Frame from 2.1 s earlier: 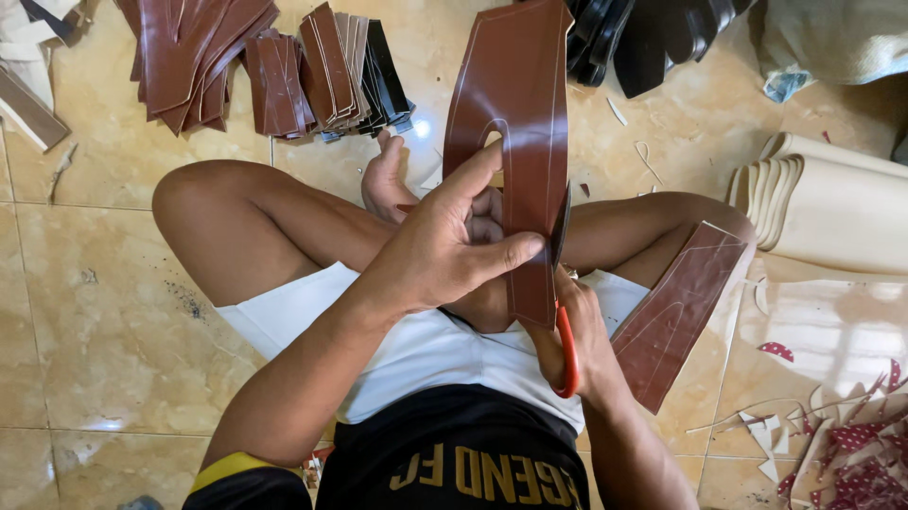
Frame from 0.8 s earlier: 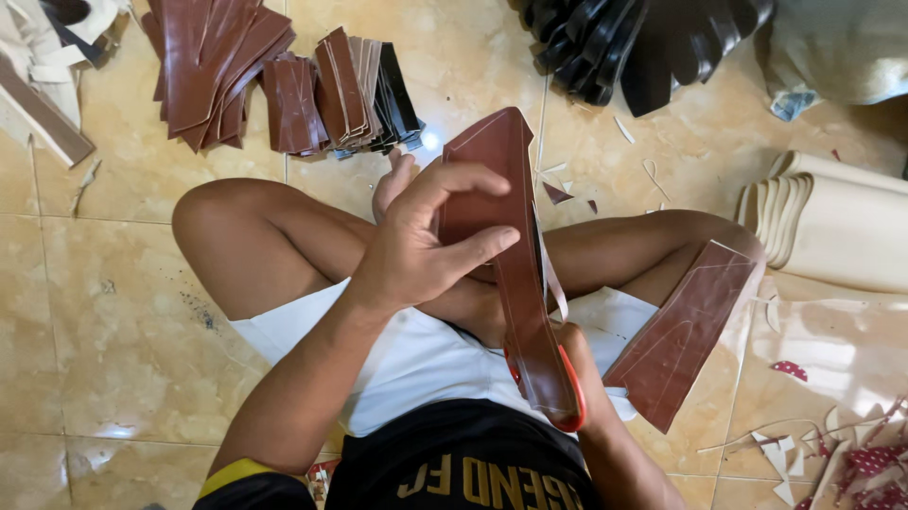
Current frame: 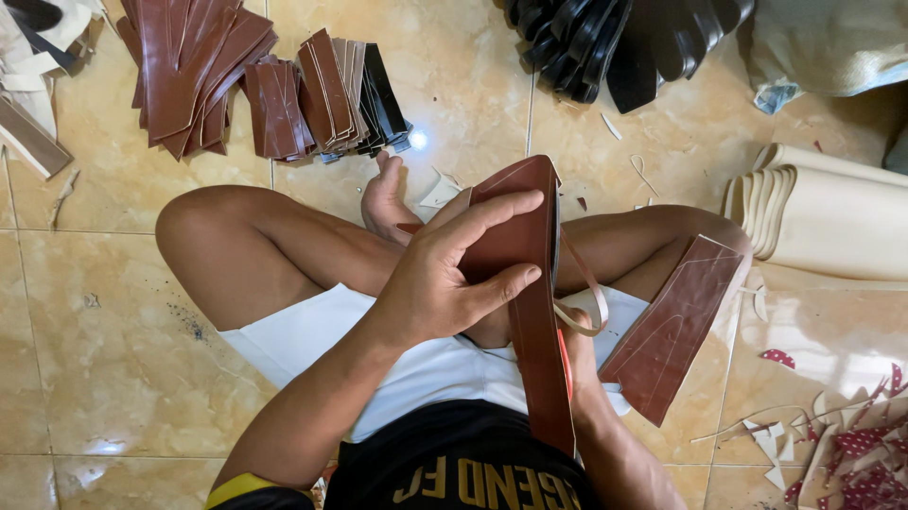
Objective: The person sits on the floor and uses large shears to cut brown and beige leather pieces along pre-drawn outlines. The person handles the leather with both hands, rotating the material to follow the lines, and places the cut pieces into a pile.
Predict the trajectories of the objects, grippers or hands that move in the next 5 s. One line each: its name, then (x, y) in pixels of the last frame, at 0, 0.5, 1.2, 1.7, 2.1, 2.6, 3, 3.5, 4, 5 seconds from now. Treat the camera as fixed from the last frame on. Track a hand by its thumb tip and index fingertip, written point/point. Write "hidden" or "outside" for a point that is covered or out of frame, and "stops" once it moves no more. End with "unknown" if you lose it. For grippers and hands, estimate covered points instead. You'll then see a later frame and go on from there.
red-handled shears: (556, 290) (559, 291) (530, 301) (537, 290) (567, 278) (613, 317) (587, 303) (548, 307) (550, 311) (570, 324)
brown leather piece with slot: (518, 255) (522, 269) (451, 194) (456, 196) (470, 210) (561, 331) (529, 146) (516, 158) (517, 167) (507, 197)
left hand: (538, 276)/(534, 202) (510, 248)/(506, 181) (503, 222)/(481, 180) (521, 228)/(509, 204) (514, 254)/(521, 235) (513, 342)/(521, 297) (453, 194)/(429, 142) (513, 215)/(508, 170) (520, 211)/(514, 163) (499, 240)/(519, 184)
right hand: (523, 315)/(521, 311) (543, 303)/(540, 326) (509, 309)/(509, 296) (513, 298)/(516, 293) (543, 287)/(522, 283) (572, 335)/(583, 303) (561, 330)/(590, 321) (529, 325)/(532, 329) (528, 323)/(529, 336) (551, 334)/(576, 352)

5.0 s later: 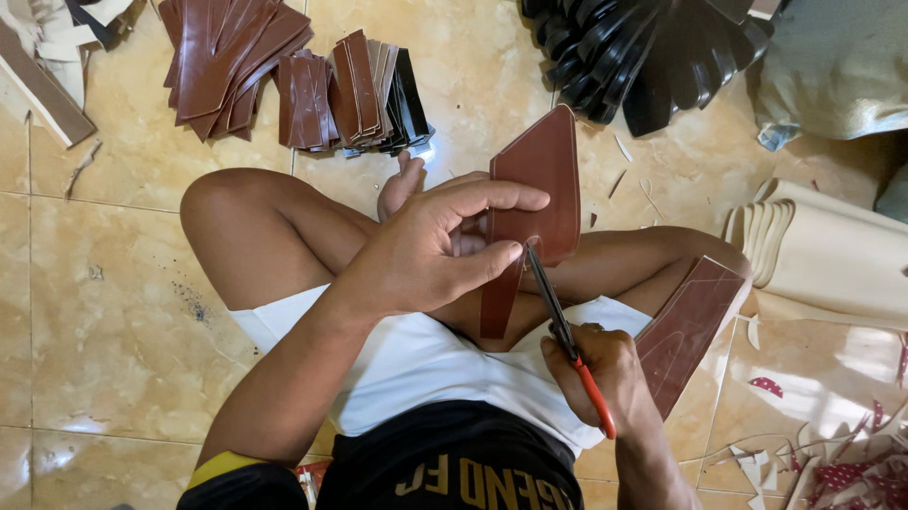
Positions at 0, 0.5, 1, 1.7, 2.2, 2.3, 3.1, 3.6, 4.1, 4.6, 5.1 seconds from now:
red-handled shears: (566, 340) (587, 341) (686, 333) (634, 332) (553, 373) (535, 372) (520, 354) (562, 318) (558, 301) (517, 336) (519, 332)
brown leather piece with slot: (532, 205) outside (214, 91) stops
brown leather piece with traced outline: (687, 333) (687, 333) (653, 343) (599, 297) (456, 193) (468, 194) (430, 190) (464, 202) (480, 238) (468, 197) (463, 191)
left hand: (513, 248)/(536, 197) (268, 19)/outside (477, 199)/(485, 186) (564, 313)/(586, 279) (453, 211)/(449, 161) (461, 206)/(457, 163) (443, 221)/(446, 177) (457, 245)/(464, 181) (502, 288)/(507, 275) (504, 265)/(504, 252) (507, 267)/(506, 250)
right hand: (548, 348)/(570, 367) (563, 348)/(573, 346) (658, 332)/(686, 344) (615, 347)/(625, 340) (529, 375)/(524, 387) (516, 375)/(506, 392) (501, 373)/(497, 350) (529, 338)/(510, 330) (519, 313)/(516, 315) (486, 348)/(495, 324) (491, 343)/(498, 348)

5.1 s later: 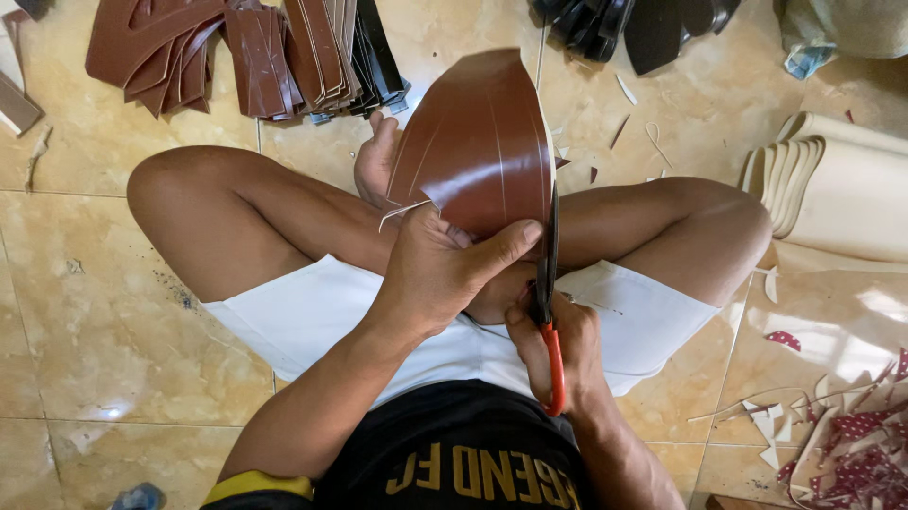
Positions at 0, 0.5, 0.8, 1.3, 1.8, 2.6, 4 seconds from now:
red-handled shears: (545, 297) (560, 291) (567, 291) (553, 316) (550, 316) (555, 317) (564, 280)
brown leather piece with traced outline: (480, 146) (514, 134) (524, 154) (494, 192) (490, 169) (501, 214) (525, 292)
left hand: (533, 231)/(530, 210) (543, 244)/(545, 235) (552, 259)/(553, 250) (451, 203)/(487, 133) (491, 244)/(477, 122) (516, 246)/(505, 140) (534, 231)/(527, 183)
right hand: (515, 311)/(522, 315) (526, 300)/(528, 301) (534, 296)/(529, 300) (529, 325)/(532, 341) (519, 333)/(528, 335) (520, 351)/(517, 336) (541, 296)/(545, 306)

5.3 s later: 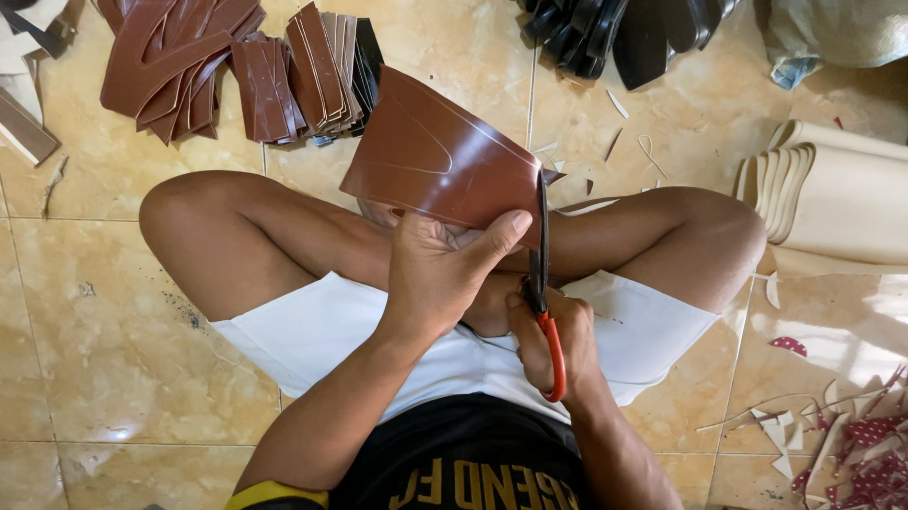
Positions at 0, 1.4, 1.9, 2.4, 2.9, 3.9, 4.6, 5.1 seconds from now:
red-handled shears: (538, 288) (570, 291) (666, 265) (544, 290) (540, 325) (534, 318) (542, 301) (548, 290)
brown leather piece with traced outline: (440, 159) (490, 150) (511, 198) (482, 149) (521, 121) (535, 154) (542, 155) (541, 198)
left hand: (520, 217)/(515, 188) (516, 286)/(522, 255) (521, 283)/(531, 235) (528, 215)/(528, 193) (509, 206)/(502, 154) (513, 221)/(465, 110) (525, 256)/(520, 156) (524, 249)/(526, 165)
right hand: (512, 300)/(518, 314) (548, 305)/(538, 280) (589, 262)/(584, 255) (515, 298)/(521, 289) (514, 337)/(514, 324) (512, 326)/(519, 341) (511, 312)/(520, 328) (511, 318)/(512, 311)

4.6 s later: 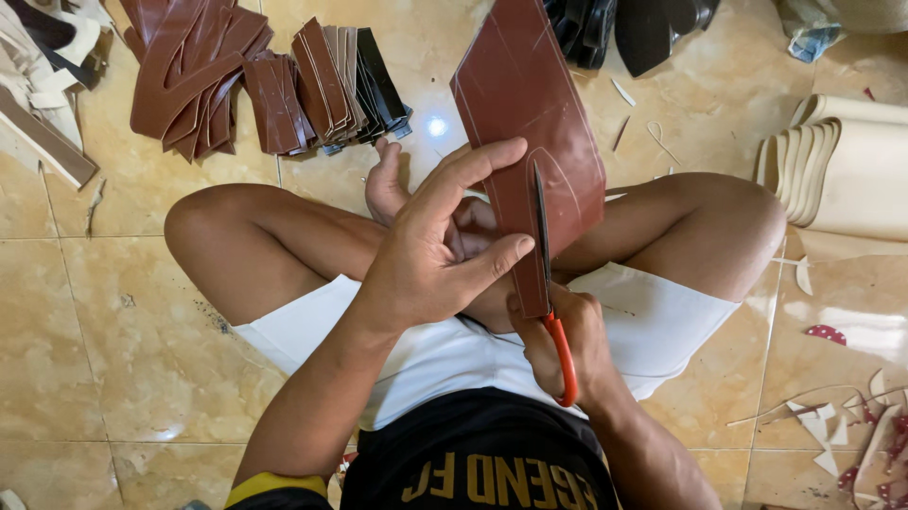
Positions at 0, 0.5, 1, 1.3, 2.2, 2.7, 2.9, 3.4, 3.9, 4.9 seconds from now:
red-handled shears: (548, 290) (552, 278) (553, 303) (538, 343) (565, 325) (569, 298) (565, 279) (563, 256) (590, 281) (534, 299)
brown leather piece with traced outline: (532, 142) (528, 185) (512, 241) (498, 295) (564, 202) (560, 225) (557, 236) (550, 285) (535, 280) (477, 129)
left hand: (521, 244)/(510, 144) (520, 237)/(516, 153) (468, 247)/(443, 146) (464, 290)/(502, 173) (523, 296)/(515, 186) (533, 255)/(518, 165) (533, 266)/(515, 178) (533, 249)/(523, 166) (502, 229)/(470, 140) (447, 173)/(407, 95)
right hand: (516, 303)/(527, 319) (515, 308)/(517, 301) (552, 337)/(534, 344) (544, 382)/(547, 391) (531, 362)/(525, 359) (527, 308)/(523, 305) (530, 288)/(523, 279) (529, 303)/(524, 289) (596, 297)/(550, 270) (512, 320)/(519, 321)

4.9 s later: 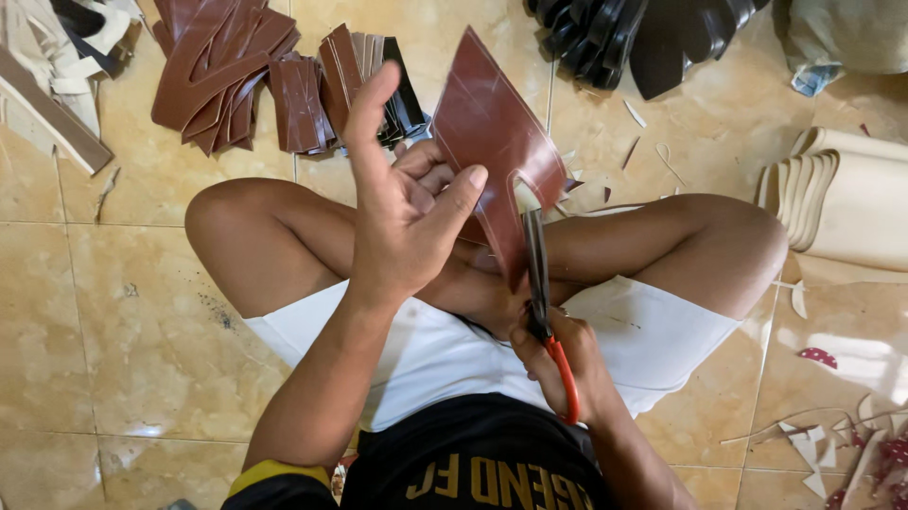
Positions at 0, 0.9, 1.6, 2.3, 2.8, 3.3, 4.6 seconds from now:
red-handled shears: (541, 315) (546, 323) (579, 337) (587, 323) (596, 259) outside outside
brown leather piece with traced outline: (497, 149) (513, 167) (539, 198) (187, 57) (207, 104) stops
left hand: (477, 185)/(445, 111) (511, 232)/(487, 160) (518, 245)/(524, 170) (170, 86)/(129, 71) (581, 380)/(627, 359) (361, 256)/(359, 212) outside
right hand: (519, 334)/(525, 336) (523, 333)/(523, 339) (555, 348)/(578, 361) (565, 332)/(576, 343) (576, 266)/(594, 266) outside outside

